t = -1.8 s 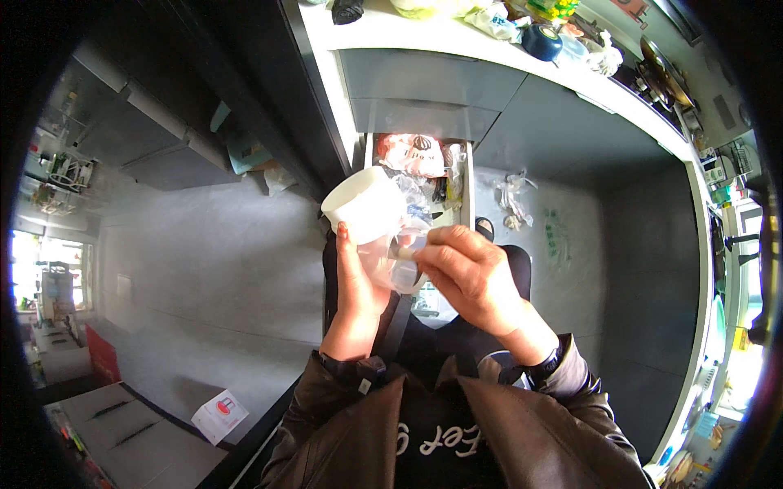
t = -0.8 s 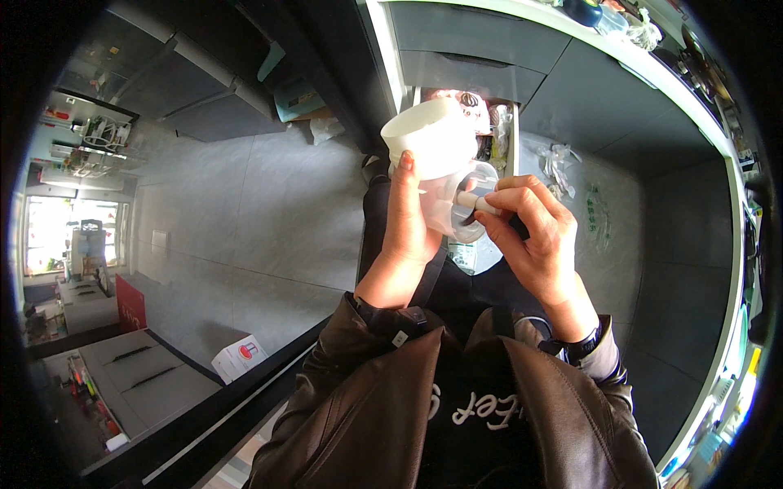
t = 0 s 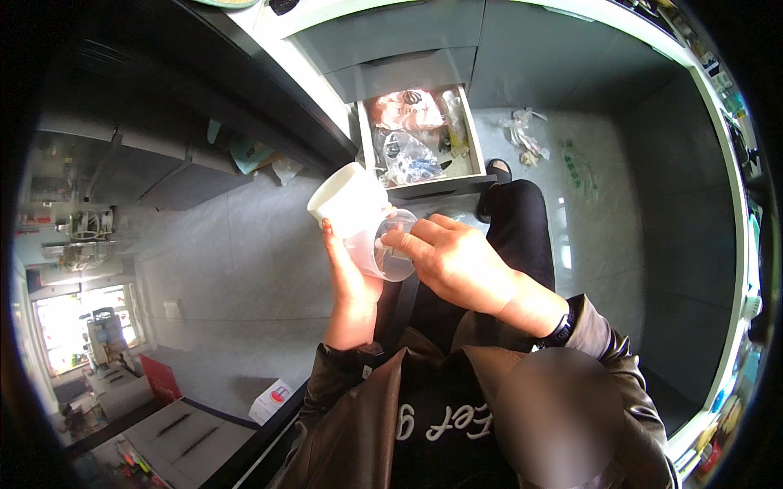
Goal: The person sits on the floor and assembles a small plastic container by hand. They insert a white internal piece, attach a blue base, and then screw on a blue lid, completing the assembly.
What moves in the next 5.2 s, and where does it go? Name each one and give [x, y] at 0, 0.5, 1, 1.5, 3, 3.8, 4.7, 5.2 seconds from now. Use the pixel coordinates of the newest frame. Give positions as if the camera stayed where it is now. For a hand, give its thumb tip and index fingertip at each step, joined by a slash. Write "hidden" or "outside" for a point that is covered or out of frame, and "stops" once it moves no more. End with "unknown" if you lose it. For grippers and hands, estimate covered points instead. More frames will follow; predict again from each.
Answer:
chopper blade with white shaft: [394, 248] [403, 239] [414, 229] [406, 215] [396, 242] [396, 241] [397, 243] [405, 240]
left hand: [315, 221]/[361, 194] [316, 214]/[364, 190] [306, 214]/[362, 190] [314, 215]/[378, 188] [324, 213]/[382, 184] [322, 214]/[375, 183] [318, 219]/[359, 182] [327, 219]/[353, 181]
right hand: [418, 258]/[392, 239] [430, 255]/[393, 230] [427, 245]/[401, 203] [409, 235]/[406, 194] [418, 242]/[402, 233] [418, 244]/[404, 233] [417, 251]/[405, 245] [414, 248]/[415, 236]

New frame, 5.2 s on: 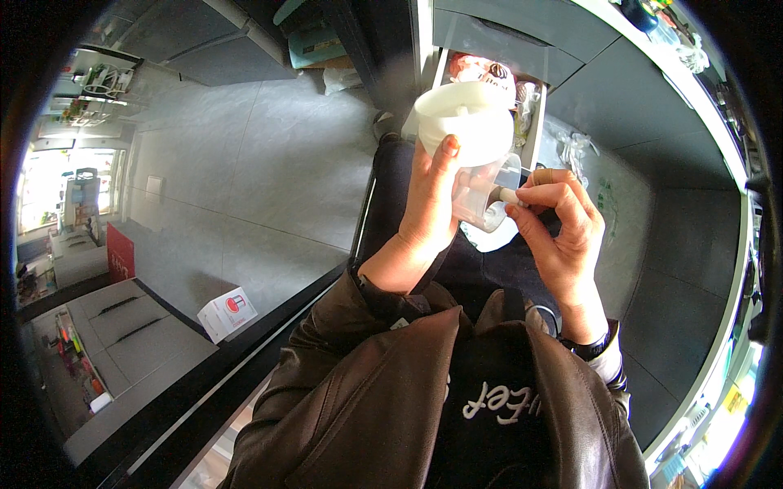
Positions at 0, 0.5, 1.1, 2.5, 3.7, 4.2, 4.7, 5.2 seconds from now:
white plastic cup: [465, 122] [469, 127] [465, 131] [505, 137] [476, 134] [428, 117] [436, 112] [417, 128]
clear plastic chopper bowl: [486, 193] [484, 200] [484, 207] [503, 205] [475, 199] [440, 168] [446, 153] [421, 167]
chopper blade with white shaft: [507, 196] [509, 197] [510, 197] [583, 161] [566, 137] [557, 116] [550, 104] [578, 20]
left hand: [444, 133]/[461, 113] [469, 161]/[449, 111] [456, 175]/[445, 115] [463, 133]/[515, 145] [437, 137]/[485, 134] [388, 115]/[442, 122] [407, 105]/[448, 122] [387, 123]/[429, 135]
right hand: [508, 208]/[523, 198] [518, 197]/[528, 191] [520, 201]/[524, 197] [594, 170]/[591, 156] [585, 150]/[583, 138] [570, 127]/[566, 121] [562, 111]/[558, 106] [593, 31]/[589, 24]

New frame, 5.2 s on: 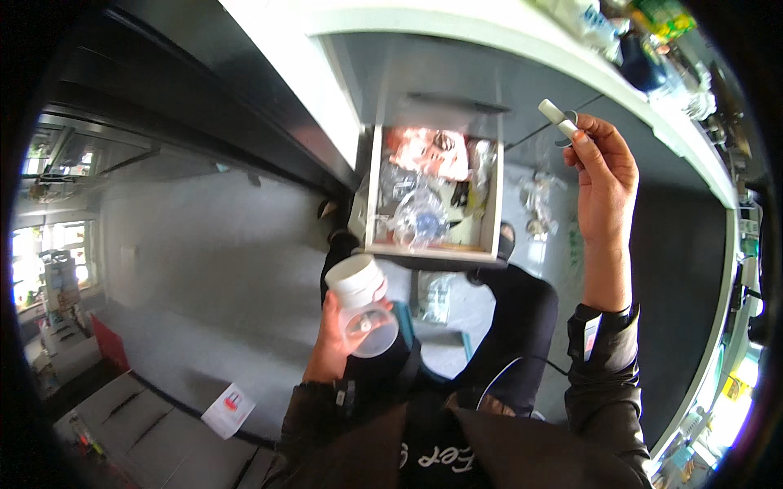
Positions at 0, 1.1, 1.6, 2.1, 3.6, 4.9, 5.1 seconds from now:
white plastic cup: [356, 280] [354, 275] [349, 277] [349, 278] [348, 277] [347, 265] [355, 272]
clear plastic chopper bowl: [368, 330] [364, 324] [359, 326] [356, 326] [356, 322] [356, 311] [363, 321]
chopper blade with white shaft: [559, 120] [531, 8] hidden hidden hidden hidden hidden
flat blue lid with center hole: [427, 226] [427, 226] [427, 226] [435, 226] hidden [495, 238] [503, 247]
clear plastic bag: [418, 218] [418, 218] [417, 217] [446, 222] [470, 226] [457, 211] [457, 211]
left hand: [321, 291]/[371, 277] [318, 285]/[374, 273] [310, 286]/[372, 275] [305, 281]/[372, 269] [305, 277]/[370, 266] [308, 273]/[368, 278] [315, 282]/[372, 277]
right hand: [581, 134]/[575, 117] [571, 27]/[564, 18] [437, 244]/[432, 234] [465, 245]/[465, 244] [473, 228]/[473, 223] [506, 240]/[504, 241] [526, 245]/[521, 246]

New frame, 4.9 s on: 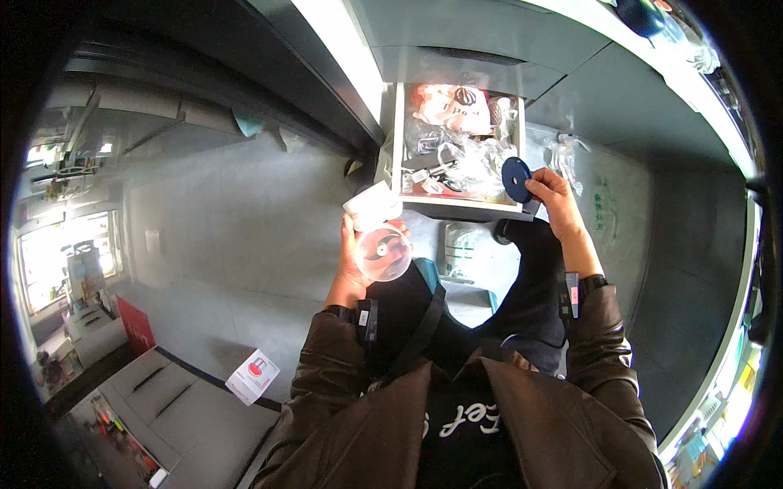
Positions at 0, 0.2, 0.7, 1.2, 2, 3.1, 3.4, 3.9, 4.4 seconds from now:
white plastic cup: [373, 205] [380, 211] [415, 237] [424, 222] [409, 225] [428, 256] [480, 287] [522, 297] [515, 291]
clear plastic chopper bowl: [382, 252] [388, 260] [415, 292] [429, 288] [414, 283] [429, 328] [465, 354] [495, 350] [490, 344]
flat blue lid with center hole: [517, 180] [527, 185] [603, 188] [530, 220] [461, 218] [507, 263] [548, 301] [563, 322] [557, 315]
blue dome-shaped chopper motor: [640, 15] [640, 15] [640, 15] [640, 15] [629, 9] [576, 241] [577, 291] [574, 332] [583, 327]
left hand: [334, 214]/[394, 219] [341, 220]/[398, 217] [368, 243]/[436, 239] [365, 237]/[453, 222] [356, 226]/[436, 216] [358, 250]/[468, 248] [411, 284]/[510, 284] [472, 285]/[537, 295] [467, 282]/[530, 298]
right hand: [528, 181]/[526, 183] [547, 181]/[542, 184] [612, 196]/[609, 195] [557, 200]/[547, 200] [618, 16]/outside [608, 237]/[562, 213] [595, 281]/[570, 259] [576, 324]/[572, 295] [580, 319]/[583, 312]

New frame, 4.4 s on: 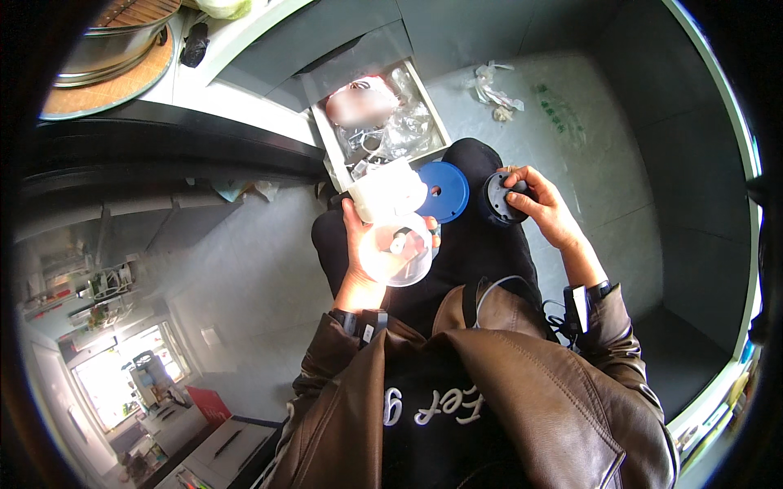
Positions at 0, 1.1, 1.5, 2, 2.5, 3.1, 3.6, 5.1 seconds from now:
white plastic cup: [388, 192] [382, 194] [376, 193] [367, 191] [364, 182] [422, 157] [427, 154] [411, 156]
clear plastic chopper bowl: [395, 248] [392, 248] [387, 247] [380, 246] [383, 239] [443, 210] [448, 205] [435, 206]
flat blue lid with center hole: [438, 191] [432, 192] [426, 189] [419, 188] [418, 179] [466, 165] [469, 164] [455, 165]
blue dome-shaped chopper motor: [505, 197] [488, 200] [484, 194] [508, 184] [487, 193] [496, 209] stops
left hand: [335, 202]/[413, 193] [331, 203]/[403, 186] [323, 207]/[401, 187] [348, 205]/[389, 183] [332, 203]/[384, 178] [376, 170]/[442, 162] [382, 168]/[445, 159] [388, 173]/[426, 156]
right hand: [509, 195]/[508, 187] [496, 189]/[499, 187] [497, 193]/[501, 176] [536, 159]/[490, 166] [521, 169]/[500, 171] [515, 181]/[502, 176] [513, 185]/[498, 175] [501, 219]/[502, 176]

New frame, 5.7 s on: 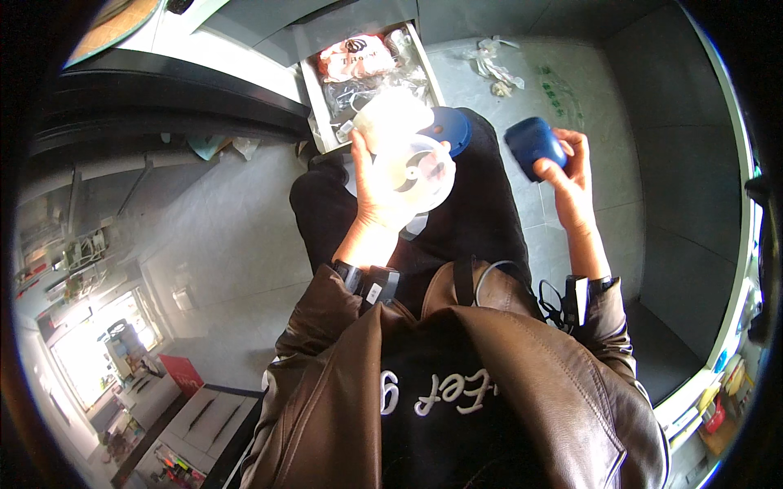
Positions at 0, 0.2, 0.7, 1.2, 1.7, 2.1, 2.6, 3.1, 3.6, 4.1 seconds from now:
white plastic cup: [393, 117] [383, 118] [383, 120] [385, 122] [386, 124] [389, 125] [405, 129] [423, 135] [428, 141] [407, 137]
clear plastic chopper bowl: [415, 174] [408, 174] [407, 176] [408, 178] [408, 180] [407, 184] [418, 197] [434, 205] [442, 210] [427, 206]
flat blue lid with center hole: [445, 131] [439, 131] [438, 134] [439, 136] [439, 138] [443, 138] [460, 141] [481, 168] [481, 151] [461, 145]
blue dome-shaped chopper motor: [535, 148] [567, 131] [578, 135] [577, 137] [572, 137] [564, 139] [540, 137] [500, 143] [503, 138] [496, 137]
left hand: [348, 131]/[416, 119] [337, 135]/[413, 123] [333, 139]/[416, 126] [336, 139]/[418, 126] [335, 142]/[418, 129] [334, 143]/[420, 131] [340, 141]/[431, 134] [359, 140]/[447, 139] [367, 147]/[450, 142] [349, 150]/[434, 142]
right hand: [539, 164]/[552, 135] [595, 136]/[586, 122] [611, 141]/[588, 122] [610, 145]/[587, 125] [608, 144]/[577, 121] [601, 145]/[571, 124] [575, 141]/[545, 119] [514, 150]/[517, 114] [525, 144]/[508, 122] [497, 157]/[515, 111]

